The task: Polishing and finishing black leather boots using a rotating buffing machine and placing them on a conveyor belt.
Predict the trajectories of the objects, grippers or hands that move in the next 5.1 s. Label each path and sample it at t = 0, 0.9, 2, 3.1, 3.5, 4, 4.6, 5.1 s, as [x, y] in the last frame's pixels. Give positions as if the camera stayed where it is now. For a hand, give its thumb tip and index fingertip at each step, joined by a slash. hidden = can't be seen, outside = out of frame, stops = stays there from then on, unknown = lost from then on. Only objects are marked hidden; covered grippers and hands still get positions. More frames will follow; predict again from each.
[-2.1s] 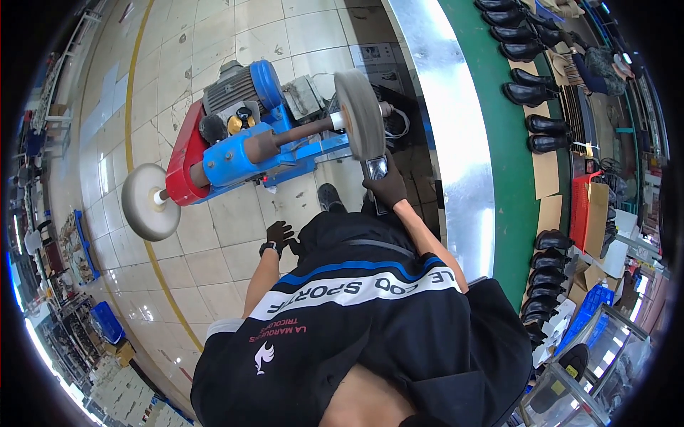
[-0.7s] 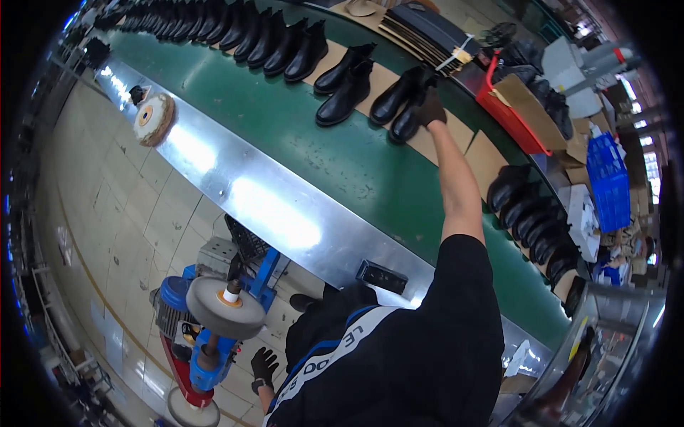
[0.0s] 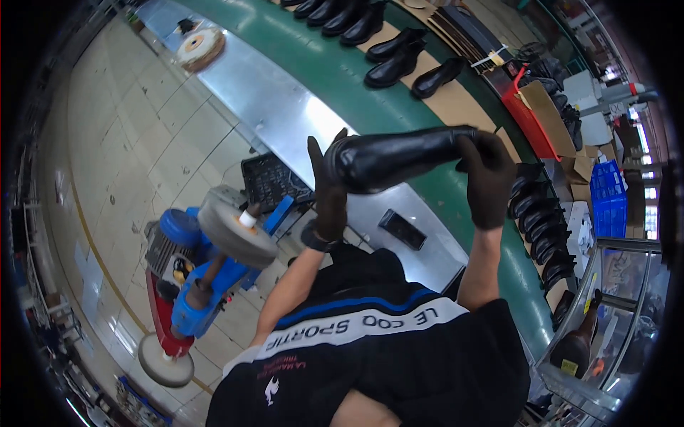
black leather ankle boot: [395, 158] [294, 279] [266, 287] [274, 273] [280, 269] [288, 277] [301, 258] [290, 271]
left hand: [354, 183]/[309, 138] [269, 249]/[289, 238] [273, 242]/[287, 231] [245, 240]/[248, 246] [299, 203]/[295, 204] [355, 316]/[354, 304] [280, 233]/[286, 227] [275, 265]/[277, 261]
right hand: [466, 143]/[470, 136] [333, 275]/[327, 270] [303, 278]/[284, 255] [313, 250]/[307, 253] [293, 283]/[289, 261] [316, 267]/[312, 277] [300, 245]/[288, 251] [310, 289]/[310, 253]

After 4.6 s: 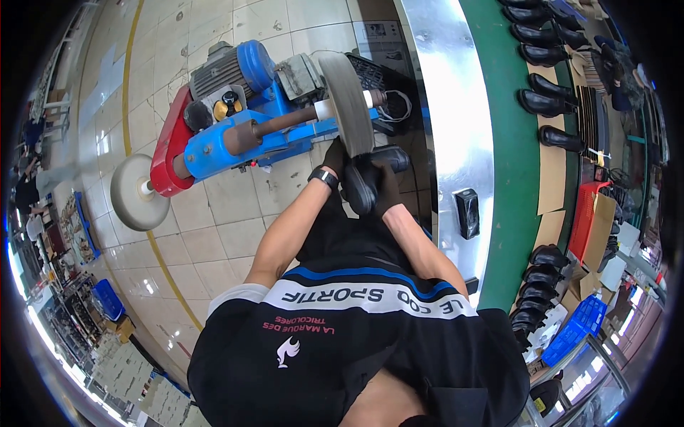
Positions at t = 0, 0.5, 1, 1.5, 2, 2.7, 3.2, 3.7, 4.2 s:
black leather ankle boot: [369, 176] [362, 181] [369, 199] [382, 190] [378, 188] [343, 164] [350, 173] [553, 222] [554, 243]
left hand: [347, 141]/[354, 139] [331, 166]/[332, 164] [355, 170]/[368, 160] [350, 156]/[364, 159] [338, 141]/[360, 142] [326, 157]/[331, 152] [339, 185]/[339, 178] [434, 131]/[438, 147] [406, 155]/[401, 157]
right hand: [375, 163]/[357, 161] [362, 211]/[381, 177] [381, 220]/[389, 179] [417, 200]/[390, 200] [417, 187]/[407, 177] [370, 147]/[356, 151] [389, 159]/[391, 155] [532, 237]/[530, 234] [524, 232]/[515, 243]

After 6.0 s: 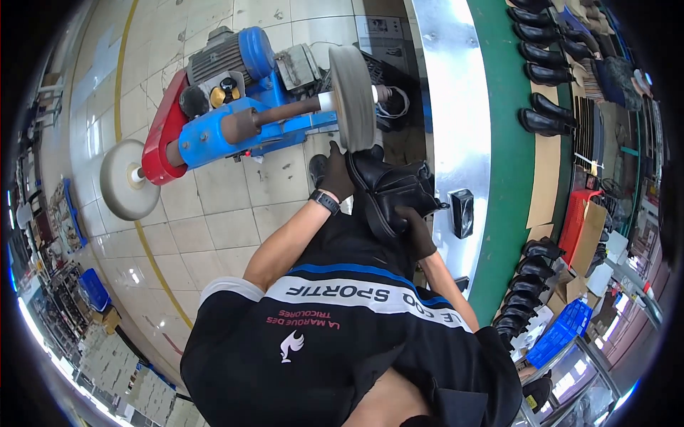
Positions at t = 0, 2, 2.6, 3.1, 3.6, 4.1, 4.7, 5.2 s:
black leather ankle boot: [390, 192] [359, 173] [365, 178] [379, 169] [366, 174] [369, 190] [345, 175] [385, 196]
left hand: [338, 142]/[365, 141] [313, 147]/[318, 146] [401, 136]/[389, 138] [390, 236]/[399, 226] [350, 131]/[361, 128] [342, 141]/[347, 148] [324, 179]/[309, 164] [352, 168]/[353, 162]
right hand: [400, 212]/[392, 208] [387, 159]/[365, 168] [360, 187]/[348, 177] [386, 185]/[371, 183] [367, 159]/[354, 158] [369, 185]/[355, 184] [360, 228]/[374, 171] [396, 218]/[402, 188]

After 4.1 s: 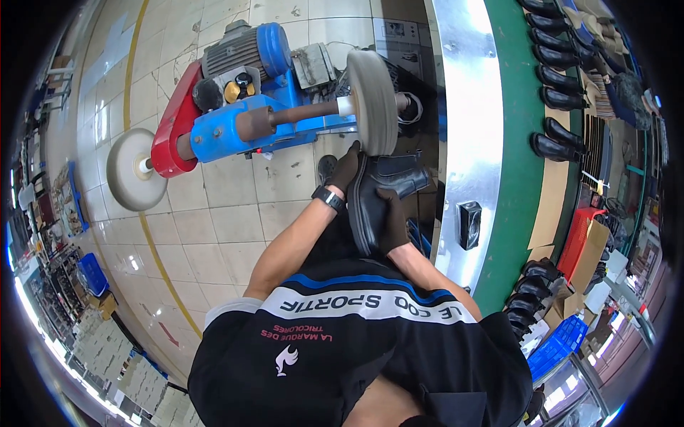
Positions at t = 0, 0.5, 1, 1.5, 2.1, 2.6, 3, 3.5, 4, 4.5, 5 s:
black leather ankle boot: [379, 195] [357, 179] [396, 202] [393, 195] [379, 186] [357, 168] [347, 174] [423, 203] [522, 243] [564, 237] [561, 240]
left hand: [356, 144]/[359, 152] [336, 182]/[322, 166] [364, 172]/[365, 166] [381, 163]/[383, 141] [359, 151]/[368, 151] [334, 169]/[340, 152] [318, 183]/[322, 174] [397, 200]/[399, 188] [454, 256]/[477, 253] [506, 235]/[523, 232] [543, 249]/[556, 246]
right hand: [381, 191]/[367, 189] [369, 233]/[387, 177] [406, 227]/[413, 197] [413, 203]/[426, 182] [403, 178]/[394, 170] [382, 155]/[370, 156] [373, 152]/[361, 163] [441, 244]/[453, 211] [531, 234]/[557, 243] [576, 242]/[598, 256] [557, 233]/[578, 233]

